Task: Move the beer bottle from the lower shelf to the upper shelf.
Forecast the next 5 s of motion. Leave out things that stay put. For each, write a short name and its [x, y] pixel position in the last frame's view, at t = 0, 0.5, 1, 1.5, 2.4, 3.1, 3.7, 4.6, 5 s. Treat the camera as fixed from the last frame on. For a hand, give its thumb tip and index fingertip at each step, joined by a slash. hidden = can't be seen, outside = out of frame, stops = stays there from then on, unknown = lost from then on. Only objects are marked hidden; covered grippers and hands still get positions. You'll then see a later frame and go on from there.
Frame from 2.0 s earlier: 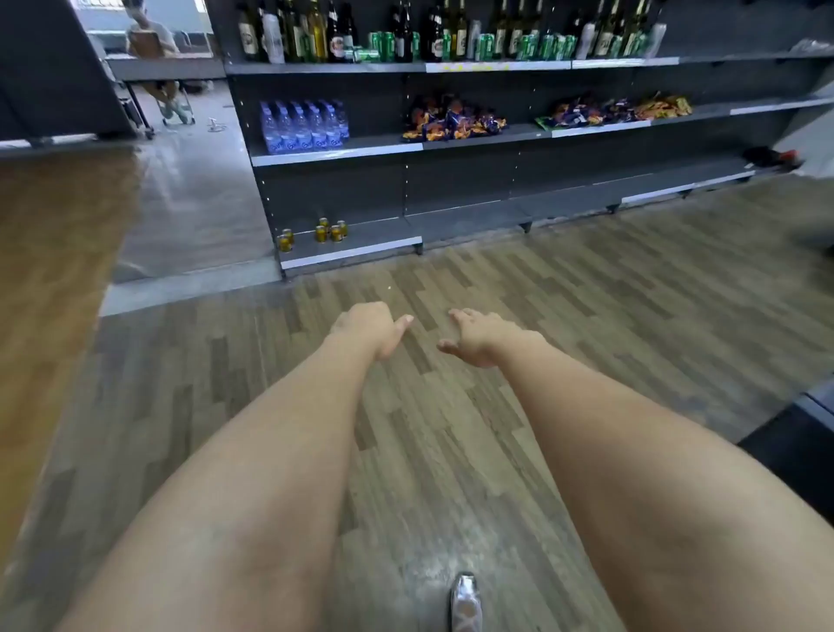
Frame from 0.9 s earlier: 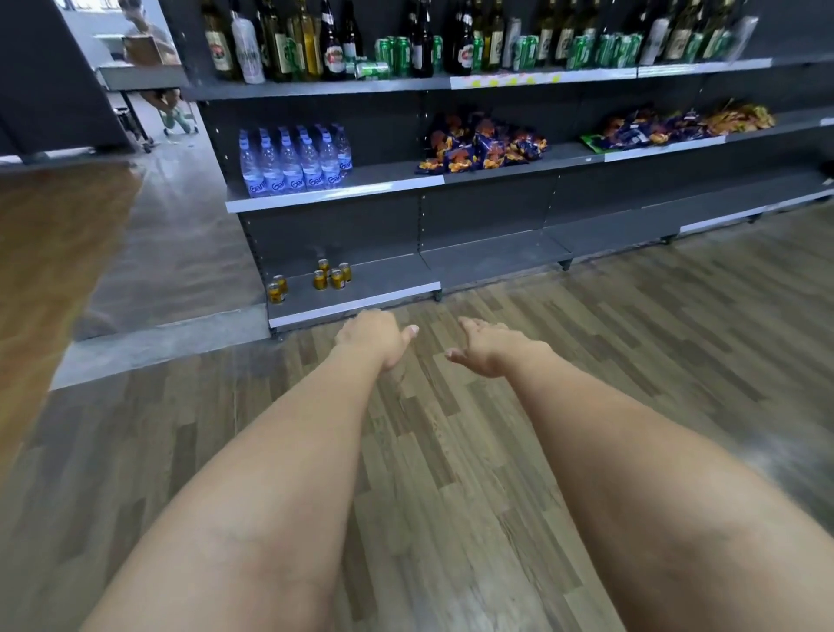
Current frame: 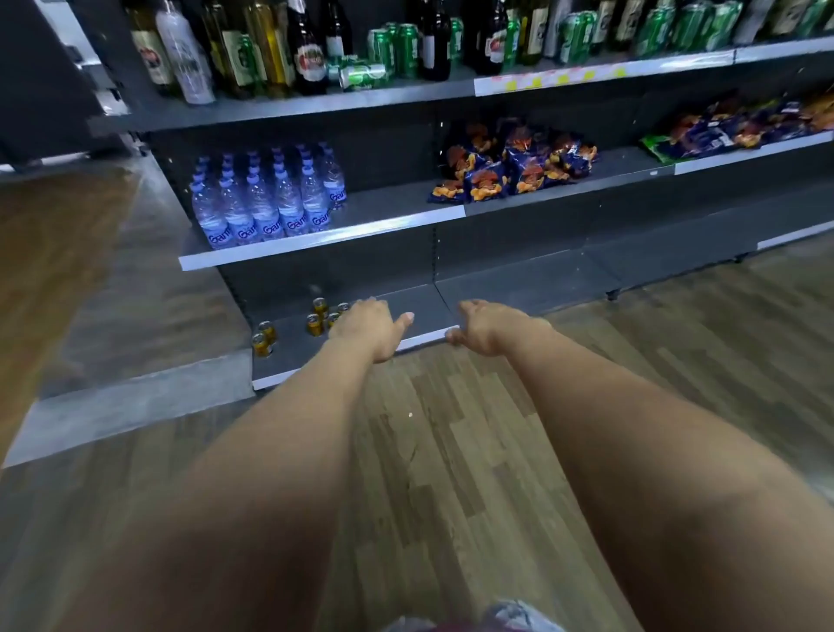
dark beer bottle with blue cap: [306, 50] [306, 50] [306, 50] [306, 50] [302, 36] outside [559, 56] [708, 77] [779, 86]
left hand: [409, 312]/[381, 303] [387, 212]/[368, 211] [358, 137]/[344, 138] [332, 59]/[327, 61] [315, 73]/[292, 43] [360, 13]/outside [533, 74]/[532, 77] [681, 81]/[677, 89] [747, 88]/[740, 96]
right hand: [444, 331]/[461, 302] [416, 228]/[429, 210] [379, 158]/[393, 147] [370, 62]/[374, 57] [293, 49]/[312, 26] outside [543, 61]/[573, 55] [691, 79]/[728, 72] [759, 88]/[799, 82]

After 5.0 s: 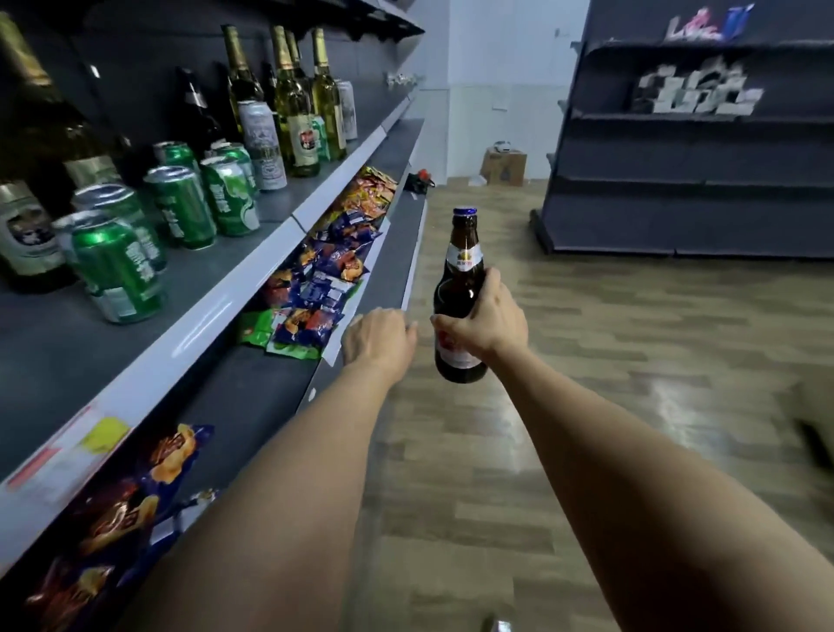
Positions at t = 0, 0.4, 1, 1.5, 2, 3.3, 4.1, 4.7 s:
dark beer bottle with blue cap: [460, 302] [491, 212] [455, 153] [443, 132] [424, 103] [366, 92] [384, 93] hidden
left hand: [411, 316]/[399, 319] [457, 228]/[446, 233] [429, 161]/[421, 170] [419, 144]/[413, 150] [402, 123]/[394, 129] [369, 122]/[361, 123] [391, 162]/[382, 166] [460, 241]/[458, 254]
right hand: [433, 315]/[477, 287] [471, 228]/[498, 205] [443, 164]/[459, 146] [434, 142]/[444, 125] [415, 113]/[419, 98] [357, 105]/[356, 90] [389, 149]/[372, 144] [457, 227]/[435, 228]

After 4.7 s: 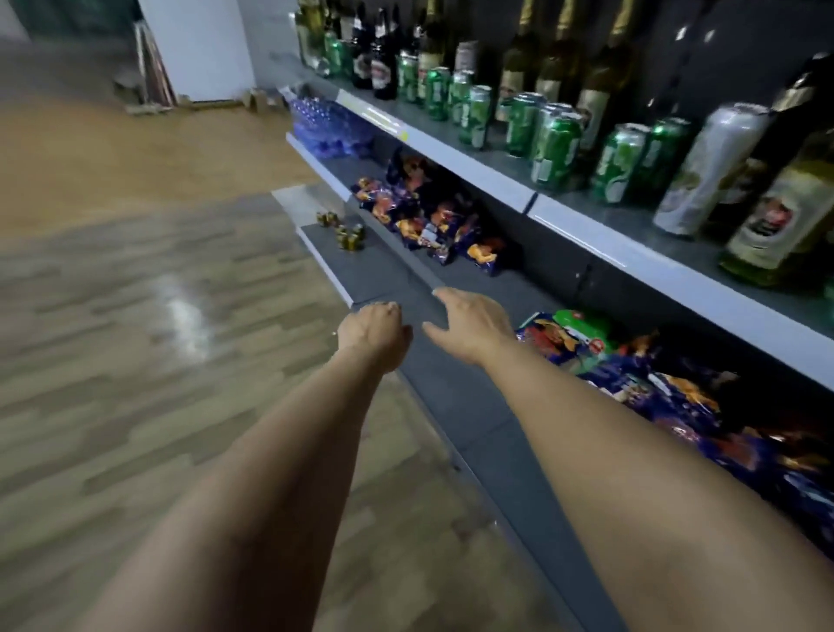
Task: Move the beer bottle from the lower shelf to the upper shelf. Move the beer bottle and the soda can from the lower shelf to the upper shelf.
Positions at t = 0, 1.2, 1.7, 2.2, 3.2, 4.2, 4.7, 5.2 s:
tall white beer can: hidden hidden [301, 36] [301, 36] [301, 36] [301, 36] [311, 36] [326, 42]
left hand: [409, 320]/[398, 311] [291, 190]/[282, 194] [247, 147]/[242, 151] [249, 116]/[244, 119] [239, 70]/[240, 73] [296, 48]/[298, 32] [303, 38]/[308, 31] [313, 39]/[314, 34]
right hand: [426, 319]/[438, 285] [317, 189]/[321, 179] [273, 146]/[279, 142] [265, 116]/[272, 113] [253, 65]/[261, 64] [290, 17]/[307, 6] [296, 9]/[309, 9] [313, 39]/[324, 28]

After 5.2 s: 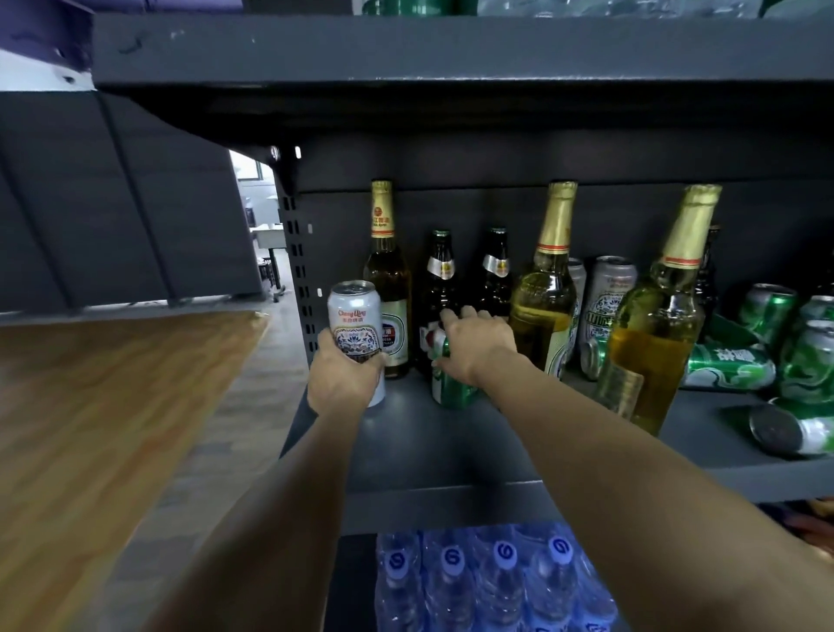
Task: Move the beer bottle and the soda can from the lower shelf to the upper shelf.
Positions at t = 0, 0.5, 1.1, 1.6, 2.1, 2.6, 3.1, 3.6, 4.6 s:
dark beer bottle with green cap: [439, 297] [439, 297] [440, 307] [441, 312] [458, 347] [539, 379] outside hidden outside
green soda can: [452, 371] [414, 379] [418, 356] [418, 351] [418, 353] [405, 383] [476, 434] hidden hidden
left hand: [385, 354]/[341, 338] [362, 350]/[341, 331] [429, 371]/[403, 325] [427, 366]/[399, 316] [423, 371]/[393, 315] [444, 397]/[441, 336] outside outside outside
right hand: [432, 356]/[447, 310] [408, 324]/[408, 312] [428, 282]/[455, 279] [424, 290]/[454, 278] [440, 312]/[472, 300] [521, 322]/[558, 316] outside unknown

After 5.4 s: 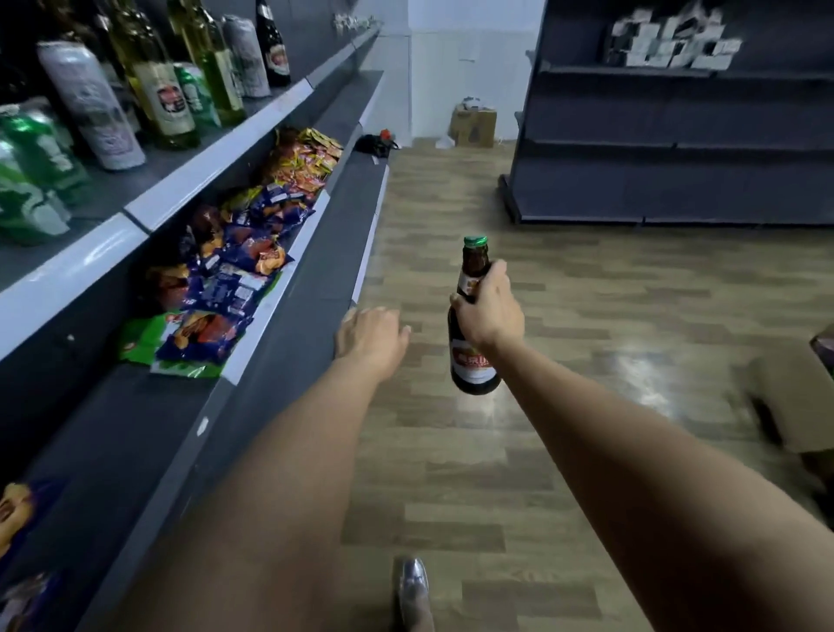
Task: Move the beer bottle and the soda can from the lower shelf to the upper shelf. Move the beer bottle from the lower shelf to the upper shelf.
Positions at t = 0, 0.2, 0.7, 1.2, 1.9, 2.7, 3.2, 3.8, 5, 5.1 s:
dark beer bottle with green cap: [473, 323] [459, 262] [428, 189] [399, 119] [314, 46] [267, 48] [283, 31] hidden hidden hidden
left hand: [404, 319]/[391, 322] [396, 246]/[387, 256] [387, 179]/[378, 182] [374, 122]/[367, 129] [290, 70]/[282, 53] [261, 47]/[238, 21] [274, 75]/[251, 57] [315, 180]/[289, 178] outside outside
right hand: [455, 289]/[481, 279] [445, 232]/[465, 227] [416, 165]/[432, 160] [391, 101]/[401, 95] [305, 24]/[313, 14] [252, 26]/[251, 9] [280, 62]/[271, 47] [317, 175]/[290, 171] outside outside

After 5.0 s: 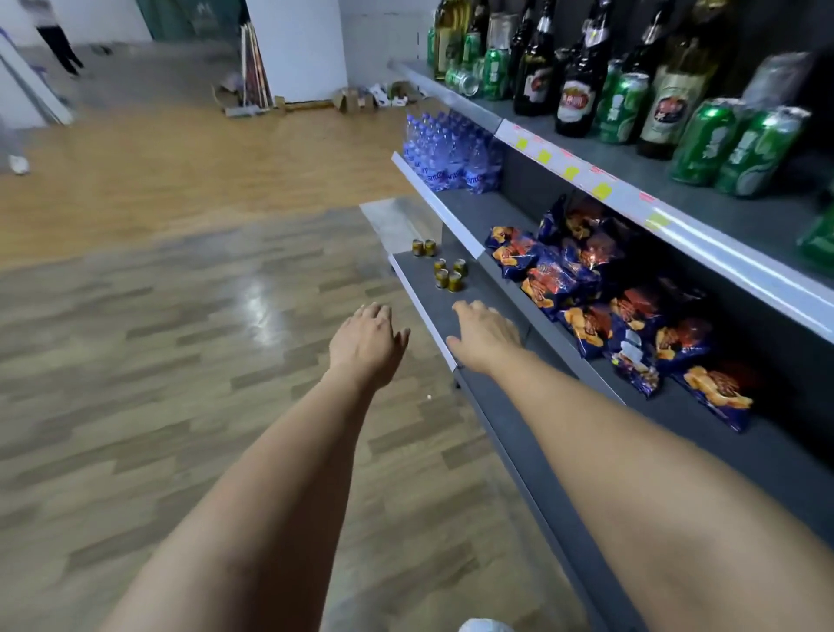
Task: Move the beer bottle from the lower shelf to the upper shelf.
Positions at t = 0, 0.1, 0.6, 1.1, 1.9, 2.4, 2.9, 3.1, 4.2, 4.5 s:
golden beer bottle with gold foil neck: hidden hidden hidden hidden [451, 23] [451, 23] [451, 23] [451, 23] [429, 22] [424, 21]
golden beer bottle with gold foil neck: [455, 33] [455, 33] [455, 33] [455, 33] [455, 33] [455, 33] [455, 33] [454, 30] [471, 28] [471, 28]
left hand: [403, 325]/[385, 320] [395, 310]/[378, 305] [330, 224]/[321, 223] [331, 175]/[326, 176] [384, 106]/[383, 103] [402, 72]/[406, 73] [426, 56]/[430, 42] [437, 54]/[437, 34] [432, 40]/[430, 31] [427, 41]/[424, 27]
right hand: [448, 331]/[456, 303] [439, 318]/[446, 291] [367, 230]/[376, 218] [362, 181]/[371, 176] [403, 100]/[409, 93] [423, 40]/[435, 33] [436, 29]/[462, 10] [440, 29]/[464, 10] [449, 28]/[459, 16] [460, 35]/[477, 19]

